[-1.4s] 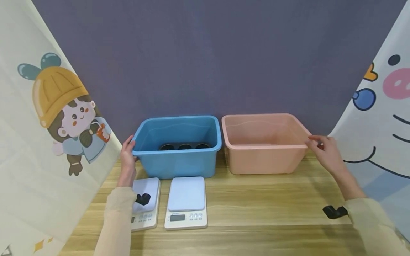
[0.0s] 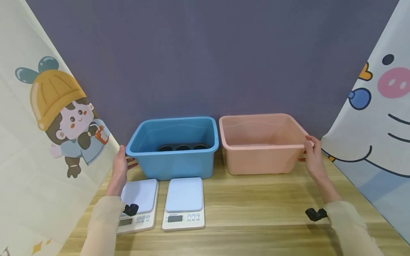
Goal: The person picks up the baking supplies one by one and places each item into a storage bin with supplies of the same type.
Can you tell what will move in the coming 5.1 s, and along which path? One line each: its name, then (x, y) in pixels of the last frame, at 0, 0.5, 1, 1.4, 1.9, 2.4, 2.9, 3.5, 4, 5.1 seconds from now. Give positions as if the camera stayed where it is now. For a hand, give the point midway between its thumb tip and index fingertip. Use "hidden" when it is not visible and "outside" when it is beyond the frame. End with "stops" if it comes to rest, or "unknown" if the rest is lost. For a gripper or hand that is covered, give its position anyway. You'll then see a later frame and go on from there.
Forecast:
white digital kitchen scale: (184, 203) (184, 203) (184, 203) (184, 203) (184, 203) (184, 203) (185, 203) (194, 206) (202, 207) (209, 203)
left hand: (126, 146) (125, 151) (132, 157) (147, 164) (162, 174) (173, 179) (177, 188) (185, 192) (189, 194) (201, 185)

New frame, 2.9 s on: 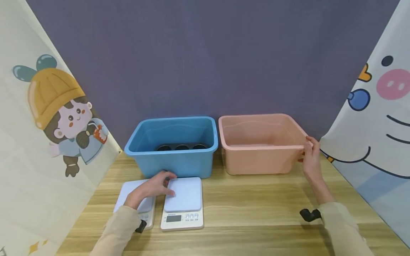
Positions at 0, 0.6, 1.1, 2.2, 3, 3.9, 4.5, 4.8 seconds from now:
white digital kitchen scale: (183, 203) (193, 206) (200, 207) (208, 203) (215, 185) (226, 143) (235, 123) (239, 119)
left hand: (176, 188) (184, 192) (188, 194) (199, 185) (203, 171) (212, 132) (221, 110) (226, 105)

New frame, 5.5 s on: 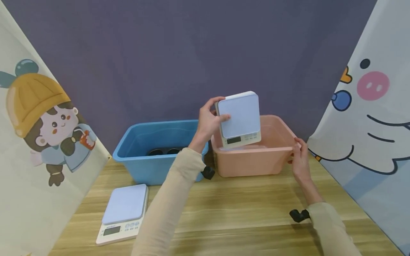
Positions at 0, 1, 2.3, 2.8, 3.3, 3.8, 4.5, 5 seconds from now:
white digital kitchen scale: (239, 120) (240, 138) (235, 144) stops
left hand: (229, 106) (233, 127) (229, 131) (220, 132) (208, 136) (195, 152) (168, 167) (150, 177)

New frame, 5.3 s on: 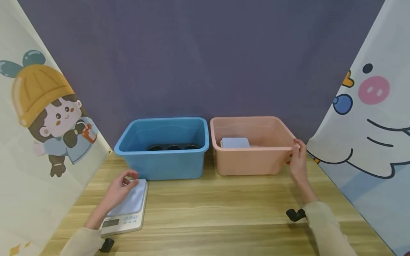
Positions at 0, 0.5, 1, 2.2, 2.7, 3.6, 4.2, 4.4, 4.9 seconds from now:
white digital kitchen scale: (126, 207) (126, 207) (125, 204) (139, 208) (143, 210) (148, 211) (150, 206) (154, 205) (161, 199)
left hand: (137, 178) (119, 185) (115, 189) (133, 194) (137, 194) (144, 189) (145, 183) (146, 181) (149, 181)

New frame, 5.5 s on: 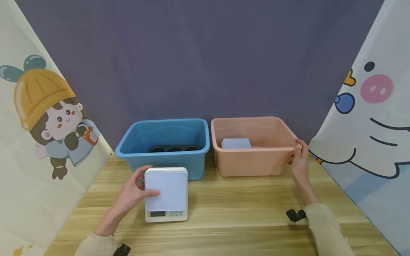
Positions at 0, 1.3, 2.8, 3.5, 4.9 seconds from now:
white digital kitchen scale: (166, 194) (190, 176) (216, 129) (233, 121) (242, 136)
left hand: (155, 180) (178, 163) (203, 112) (221, 103) (235, 123)

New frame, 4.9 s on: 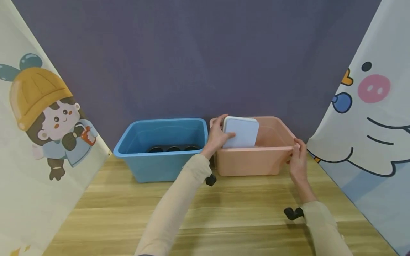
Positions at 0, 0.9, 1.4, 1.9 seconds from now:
white digital kitchen scale: (240, 136) (235, 139) (233, 141) (233, 142)
left hand: (234, 123) (230, 124) (230, 132) (220, 137)

